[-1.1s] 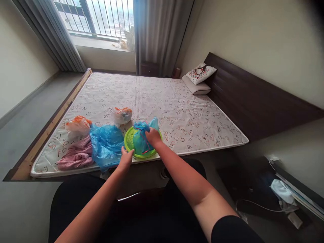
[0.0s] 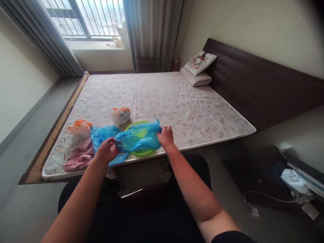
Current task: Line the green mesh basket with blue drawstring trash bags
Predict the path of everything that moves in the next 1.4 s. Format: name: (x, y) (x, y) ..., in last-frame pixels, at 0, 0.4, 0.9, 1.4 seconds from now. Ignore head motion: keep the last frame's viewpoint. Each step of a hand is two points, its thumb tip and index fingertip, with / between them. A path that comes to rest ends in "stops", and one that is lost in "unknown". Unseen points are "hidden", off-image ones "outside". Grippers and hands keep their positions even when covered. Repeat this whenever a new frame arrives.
blue drawstring trash bag: (139, 138) (138, 146) (140, 145) (140, 139)
left hand: (120, 140)/(120, 137) (118, 151)/(119, 148) (120, 149)/(118, 142) (122, 132)/(123, 131)

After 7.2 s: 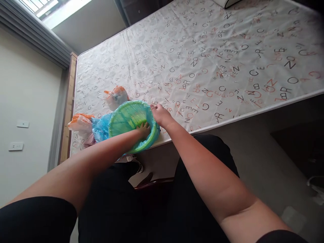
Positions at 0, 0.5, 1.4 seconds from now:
left hand: (150, 136)/(152, 127) (147, 130)/(146, 124) (95, 128)/(96, 126)
right hand: (150, 104)/(153, 108) (147, 107)/(151, 111) (151, 101)/(156, 99)

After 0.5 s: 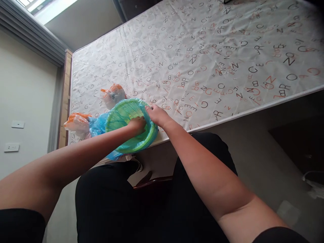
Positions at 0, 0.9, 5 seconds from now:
blue drawstring trash bag: (131, 124) (131, 132) (131, 132)
orange and white plastic bag: (114, 96) (114, 96) (101, 122)
left hand: (146, 129)/(145, 123) (93, 128)/(94, 125) (75, 126)/(76, 126)
right hand: (146, 106)/(149, 110) (149, 99)/(154, 97) (81, 147)/(69, 137)

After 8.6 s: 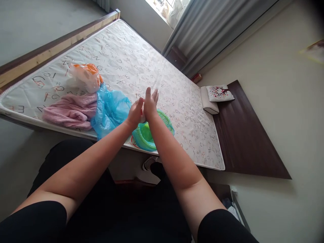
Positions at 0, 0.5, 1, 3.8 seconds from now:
orange and white plastic bag: (143, 112) (144, 110) (145, 107) (162, 129)
orange and white plastic bag: (86, 76) (86, 76) (86, 76) (139, 105)
right hand: (145, 90)/(150, 87) (127, 121)/(129, 120) (148, 105)/(151, 113) (188, 127)/(187, 124)

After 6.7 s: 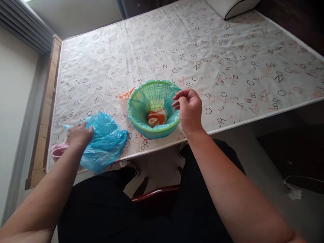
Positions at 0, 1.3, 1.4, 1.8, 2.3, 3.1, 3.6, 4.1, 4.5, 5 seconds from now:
blue drawstring trash bag: (154, 110) (154, 110) (154, 110) (154, 110) (151, 111) (148, 122) (140, 122) (139, 127) (144, 128) (144, 126)
crumpled blue plastic bag: (101, 141) (84, 141) stops
right hand: (182, 98)/(178, 97) (190, 98)/(187, 94) (190, 99)/(188, 94) (181, 112)/(180, 110) (140, 137)/(136, 130) (127, 141)/(125, 139) (171, 95)/(169, 95) (148, 120)/(151, 117) (154, 108)/(156, 105) (141, 101)/(142, 91)

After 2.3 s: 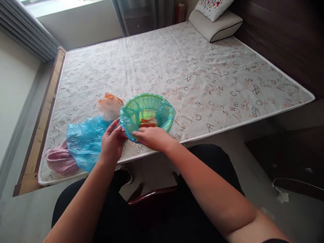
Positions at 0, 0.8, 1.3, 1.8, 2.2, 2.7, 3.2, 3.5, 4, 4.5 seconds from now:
blue drawstring trash bag: (147, 117) (143, 127) (136, 127) (133, 131) (138, 133) (137, 130) (139, 130) (138, 133) (139, 132) (137, 127)
left hand: (123, 127)/(119, 121) (106, 113)/(112, 106) (121, 119)/(124, 115) (124, 124)/(126, 118) (127, 125)/(129, 120) (129, 117)/(130, 114) (130, 114)/(135, 114) (134, 116)/(138, 115) (135, 115)/(137, 118) unknown
right hand: (136, 139)/(133, 133) (123, 144)/(122, 142) (164, 104)/(162, 103) (144, 125)/(146, 123) (149, 115)/(152, 112) (138, 108)/(139, 100) (143, 108)/(134, 107) (140, 112)/(133, 111) (138, 121)/(134, 116) (148, 116)/(144, 117)

